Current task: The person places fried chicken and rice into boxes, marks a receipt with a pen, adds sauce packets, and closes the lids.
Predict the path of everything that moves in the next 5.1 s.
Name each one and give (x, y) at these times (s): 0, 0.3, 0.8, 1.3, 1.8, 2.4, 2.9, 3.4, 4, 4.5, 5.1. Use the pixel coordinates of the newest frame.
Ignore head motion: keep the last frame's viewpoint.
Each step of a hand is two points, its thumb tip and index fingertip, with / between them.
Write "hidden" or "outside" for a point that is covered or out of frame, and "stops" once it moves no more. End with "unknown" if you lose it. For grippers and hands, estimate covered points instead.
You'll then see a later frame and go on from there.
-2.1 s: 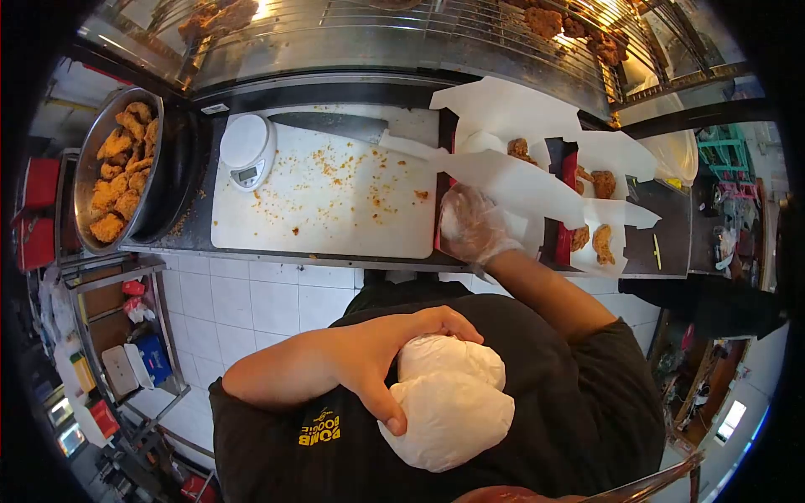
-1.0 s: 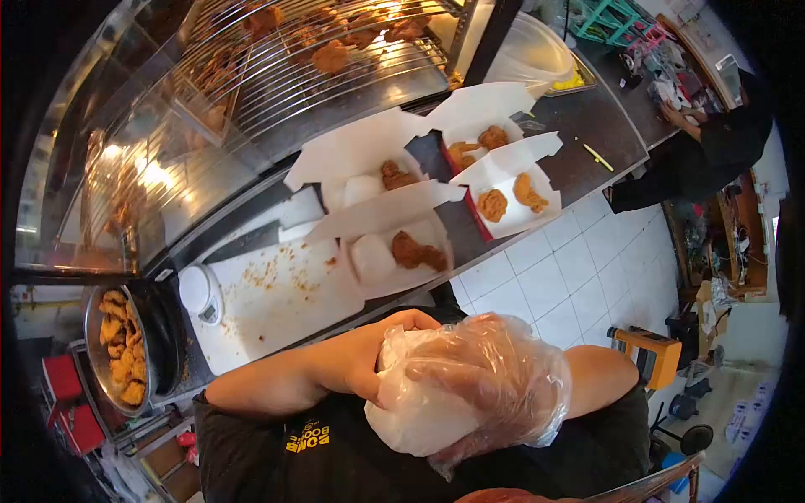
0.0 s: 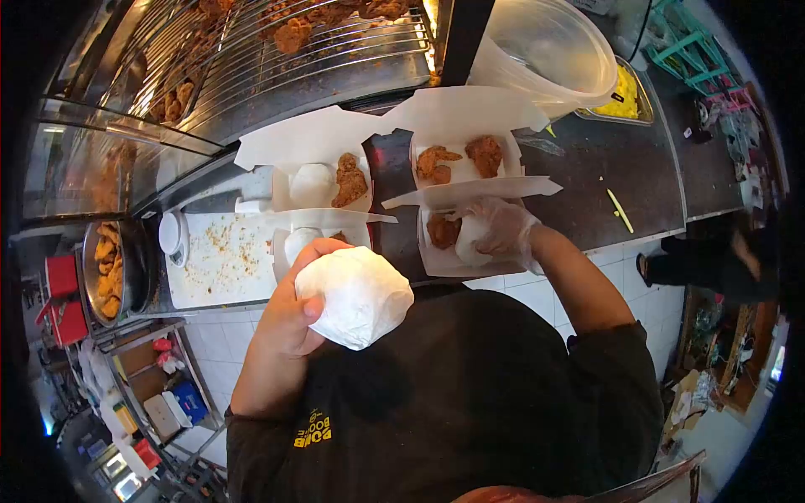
paper-wrapped rice portion: (355, 297) (377, 256) (515, 116) (469, 134) (464, 161) stops
sliding glass door: hidden hidden hidden hidden hidden hidden (71, 198) (63, 207) (97, 146) (155, 73) (273, 8)
sliding glass door: hidden hidden hidden hidden hidden hidden (115, 146) (115, 146) (115, 146) (111, 144) (139, 119)
left hand: (313, 305)/(347, 243) (338, 265)/(370, 205) (525, 167)/(484, 102) (430, 278)/(442, 226) (427, 273)/(436, 233) (189, 269)/(189, 253) (185, 226)/(193, 213) (132, 218)/(147, 218) (111, 251)/(99, 241) (92, 191)/(70, 193) (128, 185)/(96, 183)
right hand: (480, 246)/(462, 215) (474, 225)/(460, 211) (558, 107)/(502, 84) (453, 136)/(463, 124) (472, 155)/(477, 147) (543, 196)/(552, 170) (261, 329)/(209, 301) (104, 249)/(75, 245) (96, 180)/(66, 174) (147, 106)/(106, 107) (371, 33)/(371, 16)

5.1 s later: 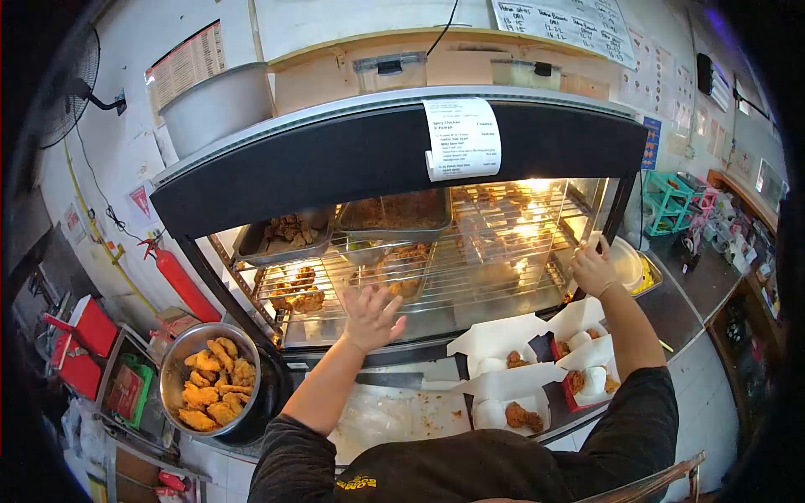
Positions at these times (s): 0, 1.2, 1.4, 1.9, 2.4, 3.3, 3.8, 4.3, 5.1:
sliding glass door: (522, 248) (513, 272) stops
sliding glass door: (365, 277) (321, 277) (321, 277) (352, 280) stops
printed paper receipt: (462, 138) (462, 138) (462, 138) (513, 310) (629, 334) (604, 340) (610, 357) (594, 357) (578, 366)
clear packet of green sauce: hidden hidden hidden hidden hidden hidden (582, 275) (605, 359) (579, 394)
left hand: (403, 318)/(398, 297) (288, 301)/(261, 279) (289, 303)/(260, 279) (465, 313)/(490, 292) (618, 299)/(633, 294) (613, 340)/(591, 313) (618, 364)/(597, 333) (579, 354)/(588, 325) (557, 370)/(570, 339)
right hand: (577, 271)/(575, 263) (509, 135)/(514, 129) (494, 134)/(501, 134) (528, 316)/(524, 293) (639, 368)/(626, 369) (595, 276)/(589, 270) (586, 271)/(590, 266) (628, 354)/(625, 347) (621, 262)/(616, 255)

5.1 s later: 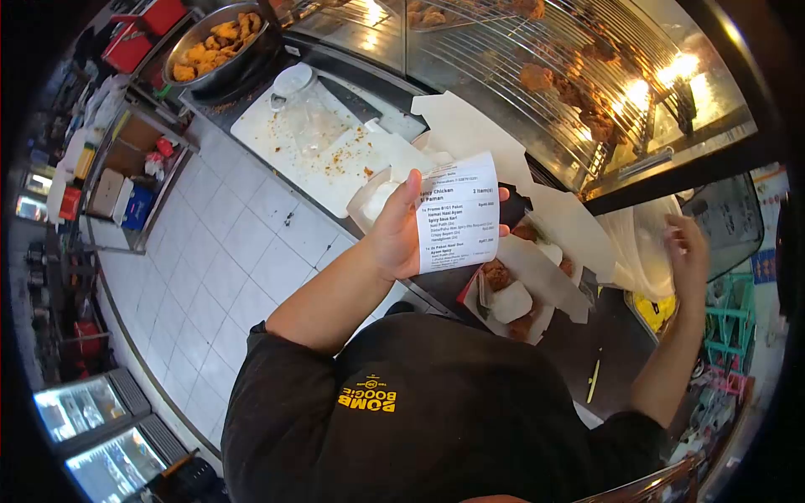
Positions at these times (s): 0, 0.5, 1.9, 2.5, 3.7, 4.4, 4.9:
printed paper receipt: (458, 214) (460, 274) (363, 242) (389, 245) (447, 256) (617, 492) (658, 449)
left hand: (403, 162)/(490, 170) (404, 261)/(471, 218) (281, 225)/(370, 188) (308, 230)/(398, 194) (394, 201)/(486, 217) (639, 472)/(626, 489) (669, 434)/(662, 449)
right hand: (666, 234)/(669, 219) (586, 229)/(585, 230) (626, 252)/(628, 257) (587, 242)/(584, 240) (581, 295)/(597, 271) outside (612, 500)/(613, 497)

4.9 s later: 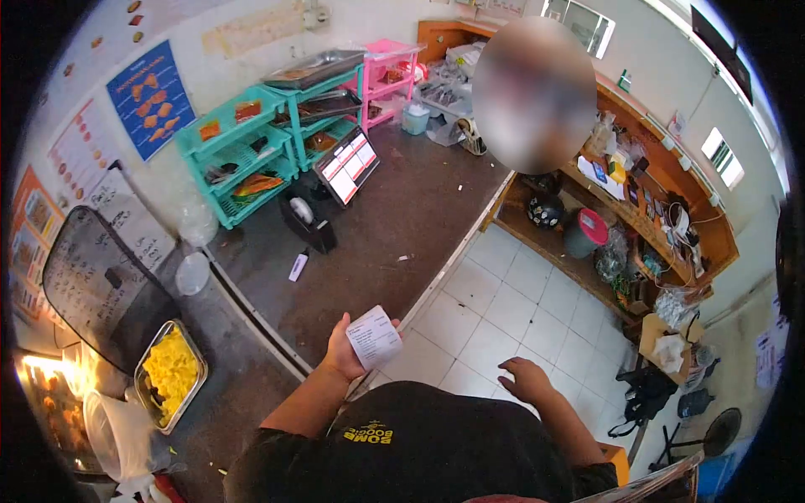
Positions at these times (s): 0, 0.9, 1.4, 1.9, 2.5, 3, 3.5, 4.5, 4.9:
printed paper receipt: (374, 337) (373, 220) (380, 219) (377, 219) (380, 215) (381, 210) (390, 211) outside outside
clear packets of orange sauce: hidden (332, 134) (328, 135) (323, 143) (330, 138) (333, 137) (356, 126) (373, 369) outside
left hand: (345, 312)/(385, 313) (350, 219)/(354, 219) (364, 217)/(360, 225) (362, 216)/(358, 225) (365, 213)/(362, 221) (367, 206)/(363, 216) (375, 210)/(368, 215) outside outside
right hand: (501, 379)/(503, 368) (368, 140)/(361, 151) (334, 139)/(332, 137) (314, 145)/(310, 132) (327, 132)/(323, 124) (330, 133)/(327, 117) (356, 121)/(351, 120) (368, 353)/(351, 357) outside

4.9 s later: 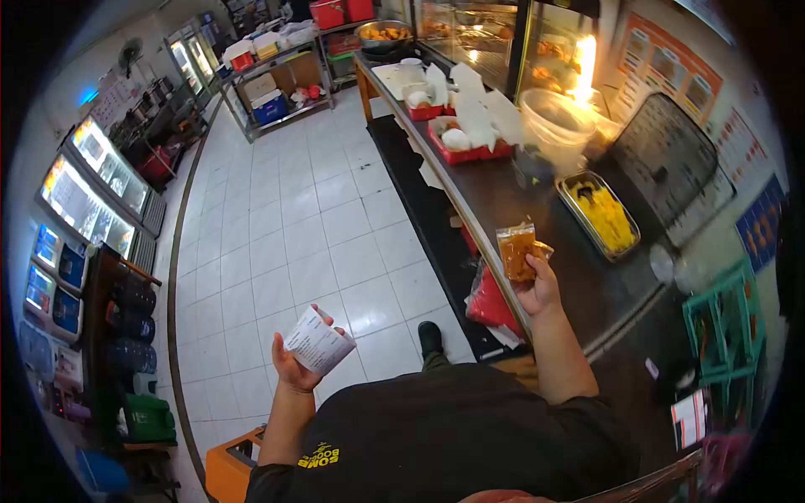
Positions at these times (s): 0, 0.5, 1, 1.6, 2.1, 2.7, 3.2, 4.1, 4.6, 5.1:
printed paper receipt: (318, 342) (297, 180) (344, 75) (371, 57) (374, 60) (396, 65) (451, 81) (545, 192) (597, 246) (604, 251)
clear packets of orange sauce: (518, 251) (430, 94) (419, 94) (418, 102) (418, 95) (414, 100) stops
left hand: (273, 333)/(314, 308) (265, 175)/(292, 164) (332, 67)/(354, 74) (361, 47)/(385, 56) (363, 50)/(388, 60) (387, 52)/(412, 64) (439, 63)/(469, 82) (544, 159)/(561, 194) (595, 206)/(603, 233) (605, 216)/(606, 241)
right hand: (529, 256)/(526, 242) (433, 88)/(433, 86) (418, 87)/(419, 91) (418, 91)/(421, 98) (421, 81)/(423, 85) (454, 63)/(462, 59) (586, 105)/(591, 104) (615, 337)/(622, 337) (704, 336)/(710, 339) (707, 333)/(712, 331)

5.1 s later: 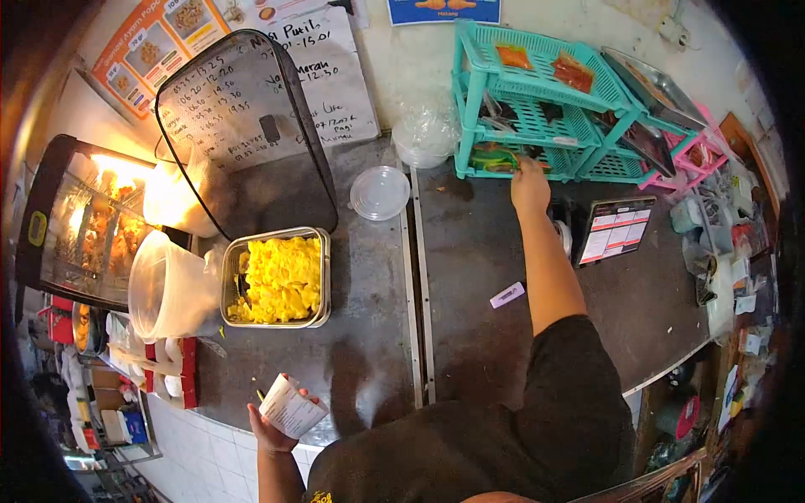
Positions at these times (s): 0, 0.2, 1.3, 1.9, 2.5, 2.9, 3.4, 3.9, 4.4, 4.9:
printed paper receipt: (292, 407) (292, 410) (288, 407) (281, 414) (245, 450) (163, 449) (152, 455) (153, 456) (163, 436) (272, 407)
orange and green chili sauce bag: (497, 160) (516, 165) (429, 256) stops
small green and orange sauce sachets: hidden (489, 156) (489, 156) (484, 155) (311, 362) (200, 409) (170, 400) (160, 384) (173, 389) (173, 389)
left hand: (244, 403)/(284, 376) (243, 405)/(285, 379) (240, 405)/(278, 377) (233, 418)/(269, 385) (203, 448)/(238, 420) (167, 469)/(175, 440) (163, 471)/(143, 435) (151, 467)/(149, 435) (149, 443)/(162, 409) (235, 412)/(278, 367)
right hand: (524, 171)/(527, 157) (537, 172)/(543, 152) (501, 202)/(505, 199) (494, 167)/(499, 156) (312, 348)/(316, 336) (197, 408)/(200, 403) (162, 404)/(165, 399) (145, 389)/(142, 372) (169, 370)/(161, 352) (499, 251)/(504, 241)

